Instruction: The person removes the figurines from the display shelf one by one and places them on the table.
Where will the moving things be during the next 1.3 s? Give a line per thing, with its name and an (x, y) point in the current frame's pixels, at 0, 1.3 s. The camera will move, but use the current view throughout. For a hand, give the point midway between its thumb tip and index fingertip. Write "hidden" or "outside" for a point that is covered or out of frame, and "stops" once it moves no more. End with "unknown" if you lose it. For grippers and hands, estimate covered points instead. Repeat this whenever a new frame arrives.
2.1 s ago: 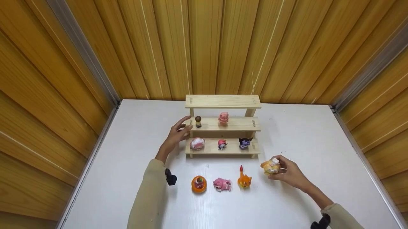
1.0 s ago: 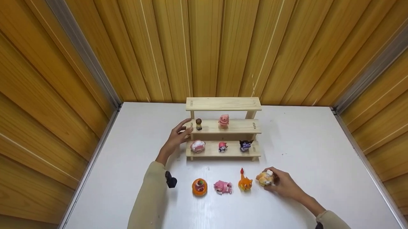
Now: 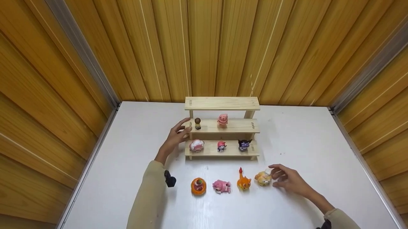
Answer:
right hand: (274, 178) (233, 123)

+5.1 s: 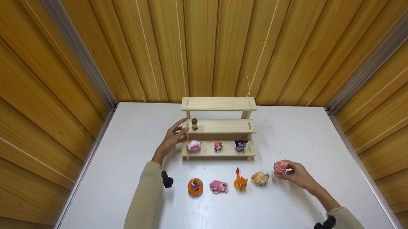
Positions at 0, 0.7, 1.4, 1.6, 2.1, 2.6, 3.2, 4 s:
standing pink pig figurine: (280, 167) (278, 177) stops
right hand: (279, 172) (277, 182) (278, 184) (280, 183) (288, 174) (282, 155) (263, 140) (222, 131)

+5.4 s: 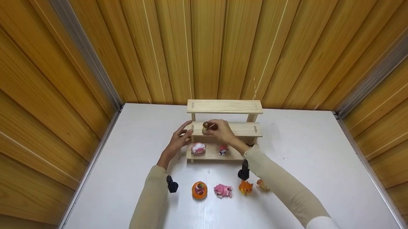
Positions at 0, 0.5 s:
small brown-haired boy figurine: (206, 127) (222, 134)
right hand: (207, 132) (225, 136)

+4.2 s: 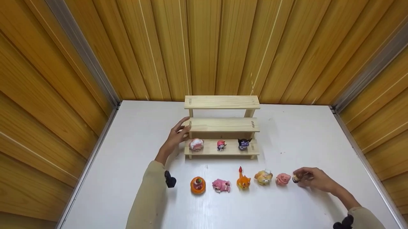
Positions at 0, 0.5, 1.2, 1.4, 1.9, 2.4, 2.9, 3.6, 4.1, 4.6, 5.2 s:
black and purple eared figurine: (244, 144) (244, 144) (244, 144) (244, 144) (244, 144) (244, 145) (245, 144) (245, 145) (253, 148) (277, 150) (306, 158)
right hand: (300, 181) (305, 174) (295, 156) (283, 152) (258, 149) (247, 147) (246, 149) (246, 150) (253, 153) (276, 157) (305, 164)

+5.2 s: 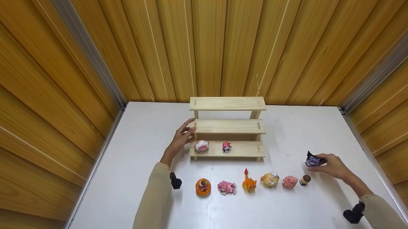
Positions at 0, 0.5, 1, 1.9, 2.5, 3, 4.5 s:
black and purple eared figurine: (314, 160) (321, 172) (321, 180) stops
right hand: (313, 167) (320, 177) (319, 186) (320, 185) (323, 185) (330, 179) (315, 161)

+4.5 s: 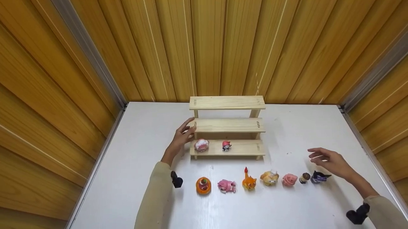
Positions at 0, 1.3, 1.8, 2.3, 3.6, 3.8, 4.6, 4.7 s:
right hand: (314, 159) (285, 155) (271, 154) (254, 152) (227, 150) (227, 150) (232, 153) (234, 153)

